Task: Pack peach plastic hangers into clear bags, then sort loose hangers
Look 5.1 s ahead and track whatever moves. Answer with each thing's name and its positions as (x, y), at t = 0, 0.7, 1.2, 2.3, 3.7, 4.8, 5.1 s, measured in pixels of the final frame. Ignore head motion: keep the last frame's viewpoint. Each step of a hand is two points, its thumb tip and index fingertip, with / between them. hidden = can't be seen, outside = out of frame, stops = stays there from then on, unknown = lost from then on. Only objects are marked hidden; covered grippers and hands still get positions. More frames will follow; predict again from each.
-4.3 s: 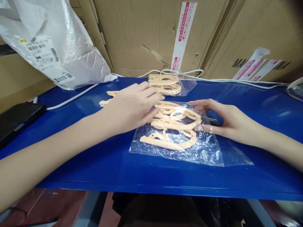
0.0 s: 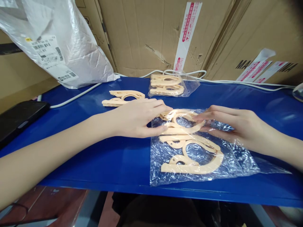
peach folding hanger: (192, 154) (192, 155) (191, 155) (191, 153) (190, 153) (190, 153) (186, 153)
left hand: (167, 128)/(172, 114) (165, 125)/(170, 115) (164, 119)/(169, 114) (156, 115)/(168, 112) (155, 110)/(165, 108) (172, 159)/(192, 118) (169, 163)/(186, 122)
right hand: (207, 129)/(192, 121) (207, 130)/(191, 121) (205, 130)/(191, 118) (204, 131)/(189, 119) (200, 130)/(197, 114) (219, 143)/(198, 112) (213, 144)/(195, 121)

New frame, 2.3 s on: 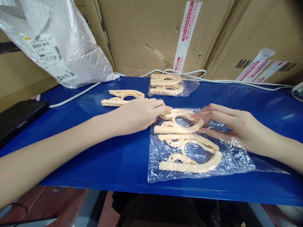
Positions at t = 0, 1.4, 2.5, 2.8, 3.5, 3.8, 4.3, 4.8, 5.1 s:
peach folding hanger: (124, 97) (124, 97) (124, 97) (124, 97) (124, 97) (124, 97) (124, 97) (124, 97) (134, 96)
peach folding hanger: (190, 153) (189, 152) (189, 152) (185, 152) (184, 152) (180, 149) (178, 148) stops
left hand: (156, 115)/(168, 111) (155, 110)/(165, 108) (171, 158)/(191, 117) (168, 162)/(185, 121) (171, 171)/(186, 125) (164, 166)/(185, 124) (172, 162)/(184, 120) (147, 97)/(134, 88) (142, 102)/(133, 94)
right hand: (204, 131)/(189, 118) (200, 129)/(197, 113) (218, 142)/(197, 111) (212, 143)/(194, 120) (211, 145)/(191, 117) (209, 145)/(190, 110) (208, 145)/(189, 120) (208, 144)/(189, 124) (209, 143)/(189, 125)

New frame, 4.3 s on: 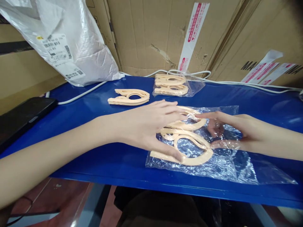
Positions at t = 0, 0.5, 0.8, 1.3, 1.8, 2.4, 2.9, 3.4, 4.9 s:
peach folding hanger: (129, 96) (129, 96) (140, 95) (141, 95) (145, 89) (184, 129) (191, 125) (195, 117) (199, 125)
left hand: (178, 159)/(189, 120) (153, 97)/(139, 87) (148, 101)/(138, 93) (153, 105)/(138, 90) (163, 100)/(158, 82) (199, 146)/(184, 115) (193, 143)/(194, 109) (188, 139)/(181, 101) (194, 143)/(187, 106)
right hand: (212, 145)/(194, 120) (213, 144)/(194, 124) (214, 143)/(194, 125) (214, 143)/(194, 124) (215, 143)/(195, 121) (223, 156)/(208, 136) (230, 141)/(212, 125) (227, 118)/(222, 113) (206, 143)/(198, 124)

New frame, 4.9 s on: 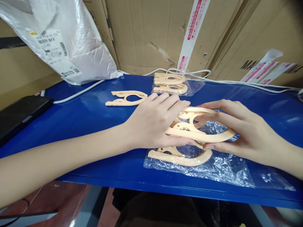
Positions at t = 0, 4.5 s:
clear plastic bag: (198, 145) (193, 134)
peach folding hanger: (200, 125) (236, 128)
left hand: (194, 143)/(187, 105) (174, 124)/(173, 104)
right hand: (206, 144)/(198, 124) (239, 141)/(218, 117)

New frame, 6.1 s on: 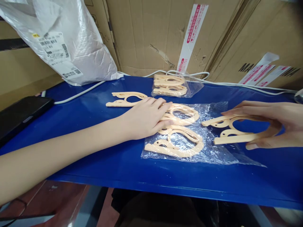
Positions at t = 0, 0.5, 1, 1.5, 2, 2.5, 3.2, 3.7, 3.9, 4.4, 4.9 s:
peach folding hanger: hidden (233, 129) (235, 129) (236, 128) (235, 121) (236, 116) (217, 126) (203, 130) (201, 137) (195, 139) (196, 141)
left hand: (172, 122)/(171, 106) (172, 119)/(171, 106) (171, 115)/(171, 106) (168, 112)/(171, 105) (167, 112)/(172, 104) (168, 111)/(171, 104) (173, 119)/(171, 103) (176, 119)/(172, 103) (175, 120)/(172, 103) (175, 123)/(171, 102) (178, 126)/(173, 101)

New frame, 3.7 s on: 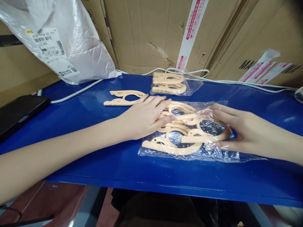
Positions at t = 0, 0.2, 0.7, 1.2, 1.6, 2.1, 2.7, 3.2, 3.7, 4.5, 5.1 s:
peach folding hanger: (203, 129) (201, 135) (195, 138) (196, 140) (187, 140) (182, 140) (176, 139) (174, 137) stops
left hand: (175, 118)/(171, 101) (174, 118)/(171, 101) (174, 121)/(170, 100) (178, 125)/(172, 99) (182, 147)/(185, 110) (180, 153)/(185, 112) (178, 160)/(185, 114) (177, 157)/(183, 113) (177, 157)/(183, 113) (179, 146)/(185, 113) (179, 142)/(184, 113)
right hand: (210, 146)/(197, 122) (212, 150)/(194, 126) (202, 155)/(185, 120) (222, 154)/(199, 117) (214, 151)/(193, 123) (212, 151)/(193, 128) (205, 150)/(191, 133) (200, 148)/(189, 131) (205, 145)/(188, 133) (206, 145)/(191, 135) (207, 144)/(195, 137)

